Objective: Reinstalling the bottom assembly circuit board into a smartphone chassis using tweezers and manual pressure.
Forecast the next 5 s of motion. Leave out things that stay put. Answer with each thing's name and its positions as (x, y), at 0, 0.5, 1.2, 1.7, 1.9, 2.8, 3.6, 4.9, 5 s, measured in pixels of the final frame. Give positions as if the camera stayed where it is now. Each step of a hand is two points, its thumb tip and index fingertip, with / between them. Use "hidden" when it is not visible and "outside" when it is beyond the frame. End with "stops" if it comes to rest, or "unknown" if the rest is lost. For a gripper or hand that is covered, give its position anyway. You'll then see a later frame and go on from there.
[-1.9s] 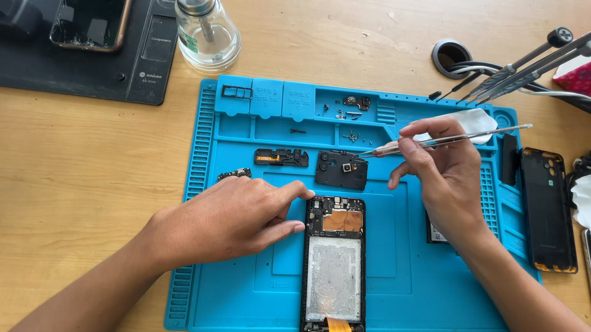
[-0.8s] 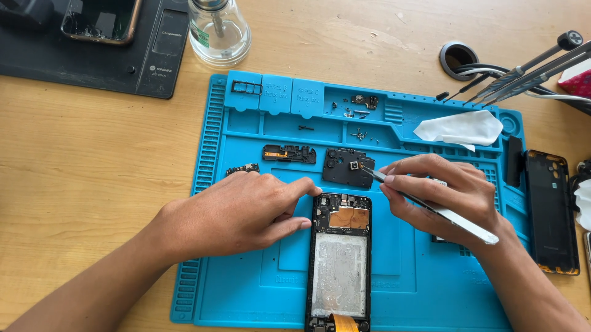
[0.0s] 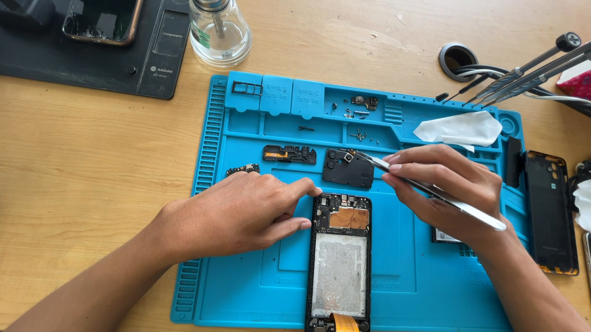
metal tweezers: (431, 191) (428, 191) (421, 190) (442, 164) (443, 146) (412, 157) (372, 250) (399, 168) (400, 167)
small camera module: (348, 158) (349, 157) (348, 155) (351, 153) (357, 169) (354, 212) (336, 205) (350, 213) (350, 212)
right hand: (386, 186)/(394, 174) (385, 186)/(389, 178) (384, 189)/(381, 180) (394, 166)/(403, 156) (416, 147)/(414, 149) (394, 161)/(387, 169) (352, 285)/(375, 273) (390, 157)/(383, 172) (392, 156)/(385, 169)

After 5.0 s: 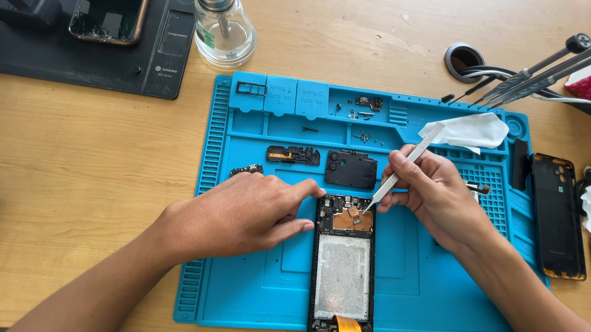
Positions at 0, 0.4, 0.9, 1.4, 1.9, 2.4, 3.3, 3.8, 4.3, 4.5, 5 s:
metal tweezers: (404, 168) (427, 249) (357, 270) (368, 268) (425, 202) (416, 215) (421, 170) (423, 206) (425, 219) stops
small camera module: (354, 213) (350, 190) (331, 203) stops
right hand: (396, 157)/(389, 170) (385, 233)/(384, 223) (332, 272)/(342, 266) (336, 274)/(351, 257) (381, 205)/(384, 198) (372, 222)/(370, 206) (384, 175)/(381, 178) (378, 209)/(378, 199) (378, 224)/(377, 206) stops

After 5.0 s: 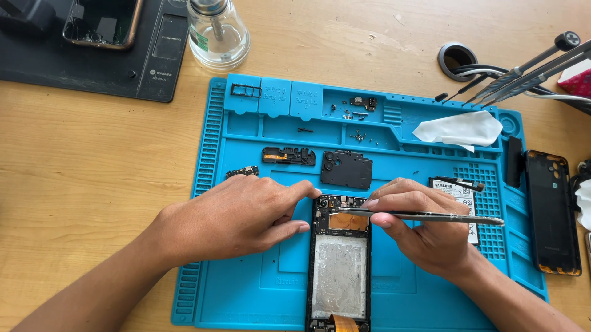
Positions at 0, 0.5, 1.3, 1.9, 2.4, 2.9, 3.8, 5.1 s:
metal tweezers: (418, 216) (418, 216) (441, 216) (420, 218) (412, 222) (438, 201) (404, 159) (402, 159)
right hand: (375, 223)/(375, 205) (374, 224)/(376, 206) (403, 220)/(392, 219) (377, 234)/(391, 229) (374, 238)/(393, 235) (419, 207)/(406, 225) (371, 172)/(373, 173) (366, 177)/(369, 178)

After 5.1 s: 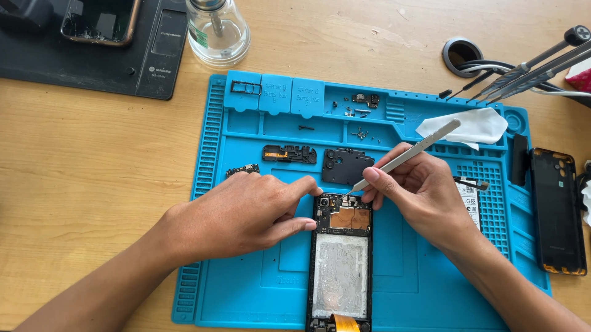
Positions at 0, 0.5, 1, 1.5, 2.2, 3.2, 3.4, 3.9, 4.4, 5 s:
metal tweezers: (404, 157) (404, 159) (403, 160) (405, 158) (415, 155) (412, 162) (422, 159) (438, 153) (496, 108) (420, 171)
right hand: (367, 175)/(370, 176) (366, 174)/(371, 177) (369, 174)/(371, 176) (367, 175)/(371, 177) (378, 166)/(378, 172) (397, 163)/(387, 166) (405, 157)/(399, 167) (429, 153)/(405, 159) (453, 164)/(426, 115) (383, 189)/(371, 185)

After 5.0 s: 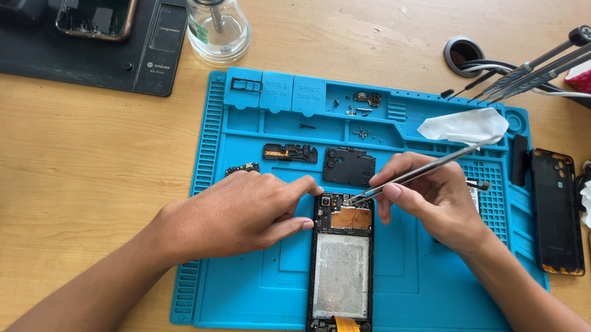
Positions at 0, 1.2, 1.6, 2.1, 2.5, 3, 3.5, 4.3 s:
metal tweezers: (422, 171) (421, 182) (426, 175) (440, 171) (427, 175) (425, 182) stops
right hand: (384, 189)/(372, 184) (372, 182)/(372, 181) (392, 166)/(394, 173) (392, 163)/(397, 156) (377, 189)/(388, 168) (369, 204)/(379, 192) (370, 202)/(378, 192) (367, 204)/(382, 199)

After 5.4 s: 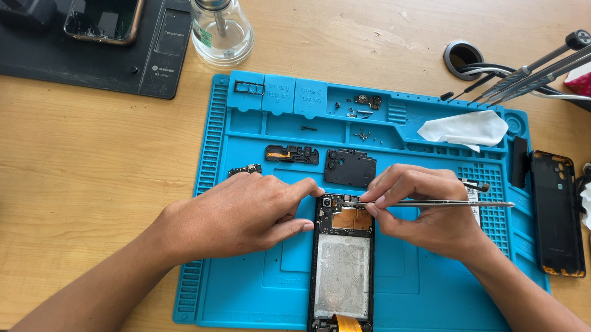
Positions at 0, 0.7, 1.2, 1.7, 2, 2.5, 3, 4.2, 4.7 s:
metal tweezers: (429, 204) (432, 196) (430, 198) (428, 196) (428, 198) (423, 220) (421, 220) stops
right hand: (367, 209)/(380, 210) (372, 203)/(383, 204) (367, 205)/(378, 206) (368, 207)/(382, 206) (368, 208)/(379, 207) (357, 220)/(372, 222) (357, 218)/(370, 219) (359, 210)/(374, 214) (356, 212)/(373, 215)

